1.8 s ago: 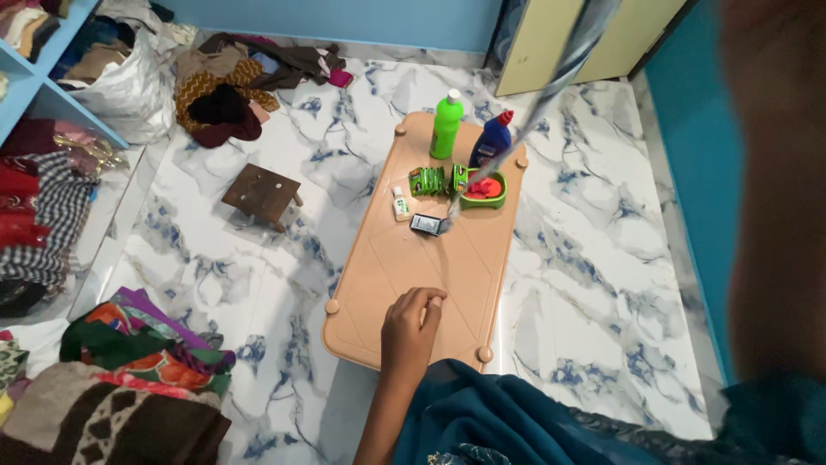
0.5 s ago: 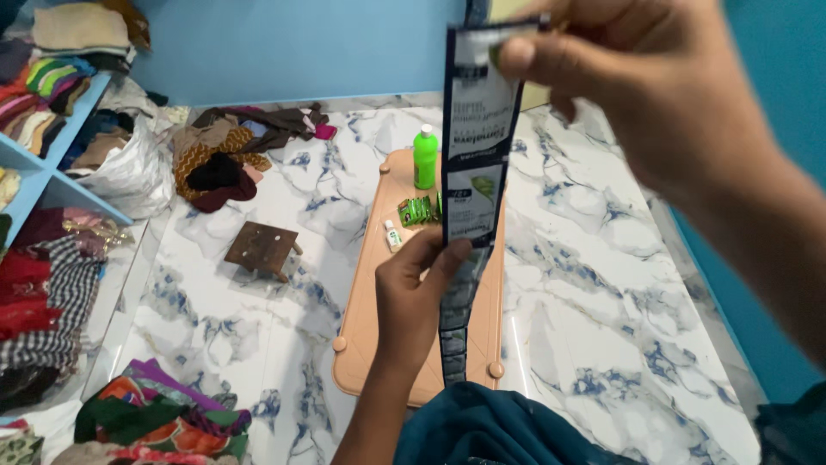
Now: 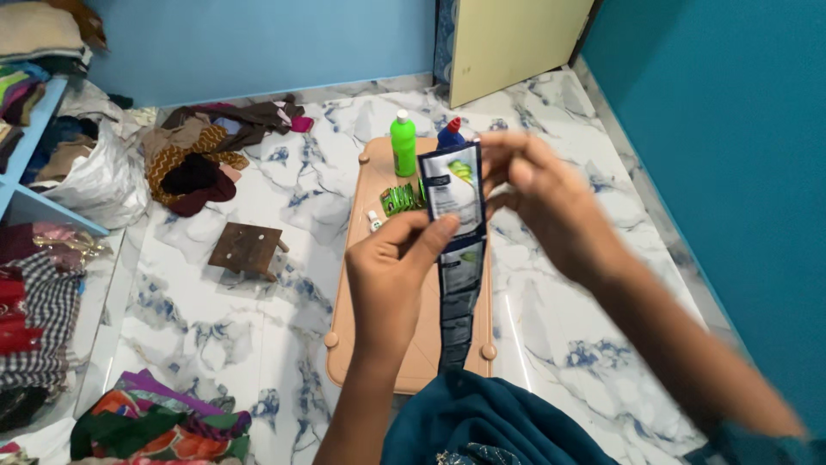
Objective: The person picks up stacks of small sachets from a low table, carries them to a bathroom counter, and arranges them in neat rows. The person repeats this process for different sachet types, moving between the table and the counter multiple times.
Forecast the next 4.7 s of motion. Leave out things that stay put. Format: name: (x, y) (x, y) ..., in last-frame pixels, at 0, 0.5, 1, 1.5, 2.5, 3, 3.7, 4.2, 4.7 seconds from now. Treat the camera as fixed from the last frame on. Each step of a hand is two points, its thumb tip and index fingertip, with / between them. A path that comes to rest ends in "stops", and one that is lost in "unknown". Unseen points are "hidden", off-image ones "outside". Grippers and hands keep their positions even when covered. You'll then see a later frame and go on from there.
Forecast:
navy and white sachet strip: (456, 220) (417, 223) (481, 272) (459, 217) (476, 260) (470, 261) (392, 236) (452, 238) (430, 237)
left hand: (449, 222)/(447, 224) (392, 185)/(385, 168) (455, 278)/(464, 253) (454, 202)/(450, 192) (441, 227)/(430, 202) (472, 255)/(451, 225) (368, 183)/(340, 153) (420, 238)/(416, 213) (435, 230)/(415, 207)
right hand: (507, 184)/(476, 174) (456, 326)/(440, 306) (488, 287)/(506, 267) (456, 303)/(456, 271) (536, 353)/(536, 337) (486, 293)/(506, 273) (490, 355)/(484, 349) (487, 286)/(484, 271) (451, 280)/(465, 291)

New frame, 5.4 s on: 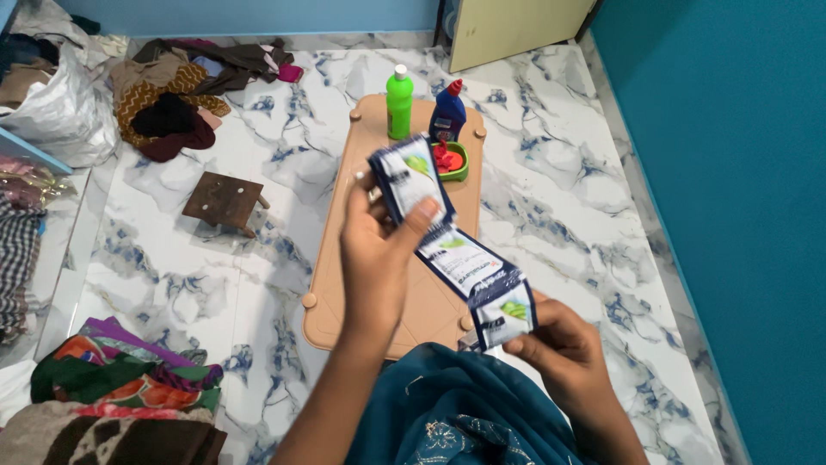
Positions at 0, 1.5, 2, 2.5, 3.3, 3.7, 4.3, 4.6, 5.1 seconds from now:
navy and white sachet strip: (436, 232) (446, 232) (424, 234) (414, 227) (457, 261) (414, 244) (419, 237) (439, 251) (433, 239)
left hand: (430, 203)/(397, 165) (446, 225)/(427, 187) (418, 214)/(401, 185) (409, 199)/(379, 164) (423, 239)/(438, 221) (394, 205)/(397, 192) (401, 204)/(391, 186) (402, 220)/(426, 205) (416, 210)/(427, 197)
right hand: (507, 340)/(509, 328) (482, 294)/(481, 283) (482, 314)/(489, 288) (473, 349)/(462, 325) (463, 266)/(483, 258) (470, 277)/(452, 256) (467, 287)/(484, 268) (446, 249)/(464, 246) (456, 276)/(480, 227)

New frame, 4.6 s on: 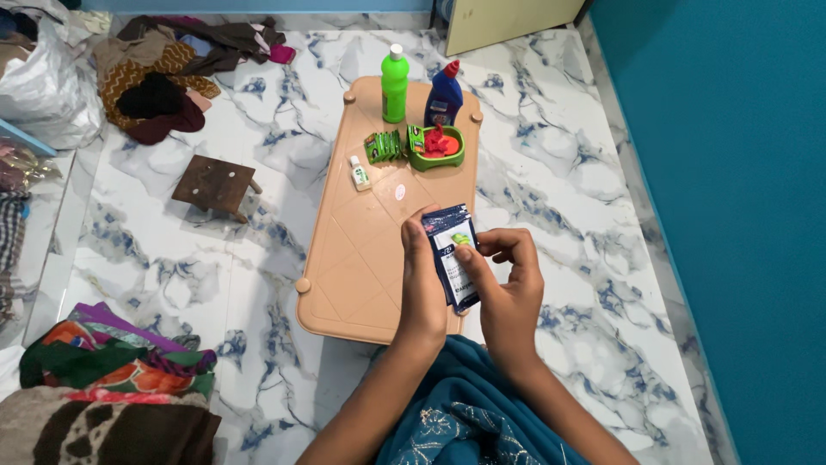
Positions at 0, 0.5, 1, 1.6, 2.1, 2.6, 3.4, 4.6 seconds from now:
navy and white sachet strip: (454, 253) (447, 241) (476, 272) outside outside outside hidden hidden
left hand: (415, 224)/(437, 207) (428, 213)/(438, 199) (421, 230)/(512, 225) (602, 425)/outside outside outside unknown
right hand: (461, 251)/(480, 246) (474, 278)/(495, 226) (461, 324)/(516, 283) outside outside outside unknown

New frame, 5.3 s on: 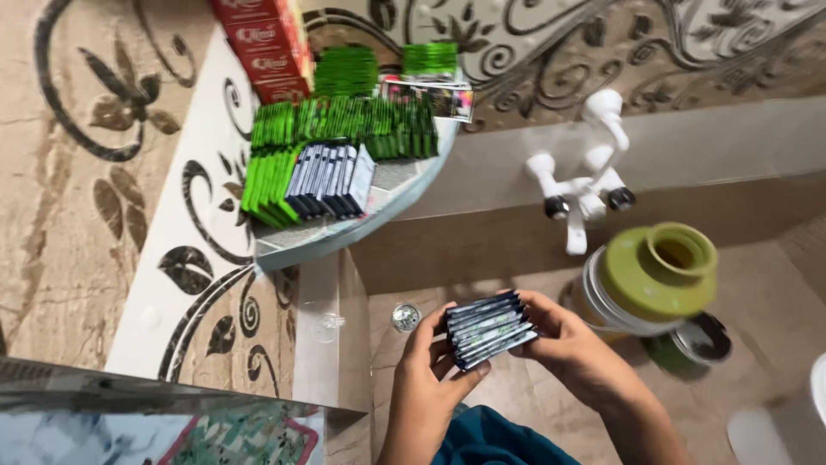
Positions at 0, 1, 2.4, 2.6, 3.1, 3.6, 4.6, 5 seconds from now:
navy and white sachet strip: (489, 328) (349, 96) (326, 79) (329, 82) (339, 84) (338, 80) (350, 82) (347, 91)
folded green sachet strip: (400, 129) (400, 129) (400, 129) (400, 129) (400, 129) (349, 14) outside (373, 9)
left hand: (485, 366)/(452, 306) (357, 113)/(314, 110) (346, 107)/(297, 100) (348, 109)/(301, 103) (356, 111)/(310, 95) (351, 101)/(314, 93) (353, 95)/(323, 78) (362, 101)/(322, 84)
right hand: (517, 343)/(500, 296) (369, 99)/(357, 72) (346, 90)/(344, 62) (352, 97)/(349, 62) (377, 96)/(386, 68) (394, 69)/(397, 46) (374, 71)/(372, 41) (373, 64)/(372, 32)

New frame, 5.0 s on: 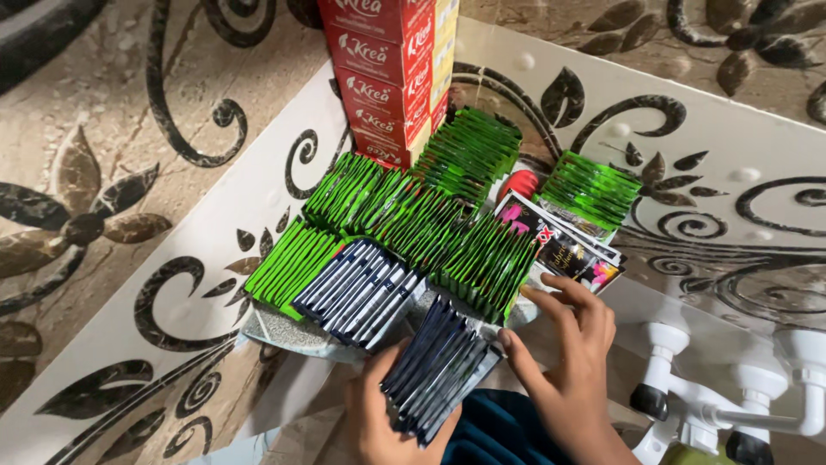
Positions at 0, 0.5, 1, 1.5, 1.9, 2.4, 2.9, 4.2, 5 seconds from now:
navy and white sachet strip: (439, 368) (487, 404) (569, 406) (683, 269) (565, 215) (559, 215) (553, 206) (554, 220) (556, 214)
left hand: (455, 390)/(404, 344) (495, 454)/(460, 361) outside/(555, 373) (681, 335)/(631, 220) (545, 239)/(537, 176) (538, 237)/(527, 163) (528, 224)/(510, 165) (531, 230)/(502, 173) (519, 250)/(497, 202)
right hand: (505, 338)/(530, 293) (552, 421)/(592, 326) (606, 456)/(587, 352) (687, 332)/(718, 239) (581, 259)/(619, 197) (569, 255)/(615, 202) (571, 246)/(620, 202) (564, 269)/(625, 208) (577, 268)/(618, 235)

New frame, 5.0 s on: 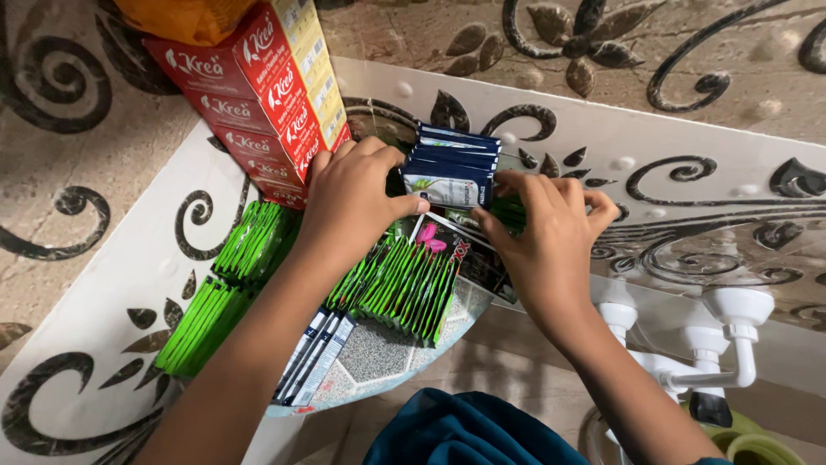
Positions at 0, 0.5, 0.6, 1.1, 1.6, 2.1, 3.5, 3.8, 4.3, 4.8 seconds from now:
navy and white sachet strip: (450, 168) (455, 166) (453, 166) (452, 166) (448, 164) (448, 170) (397, 224) (397, 220) (378, 145) (366, 139)
left hand: (426, 208)/(400, 166) (432, 201)/(401, 163) (431, 206)/(398, 165) (430, 208)/(399, 147) (424, 196)/(409, 125) (429, 205)/(411, 131) (386, 273)/(342, 212) (387, 268)/(341, 222) (382, 187)/(327, 176) (388, 169)/(334, 187)
right hand: (476, 215)/(504, 177) (476, 212)/(505, 175) (476, 216)/(504, 176) (473, 222)/(512, 154) (465, 209)/(499, 156) (475, 223)/(495, 164) (430, 268)/(436, 209) (432, 258)/(432, 202) (415, 167)/(406, 130) (406, 141)/(413, 111)

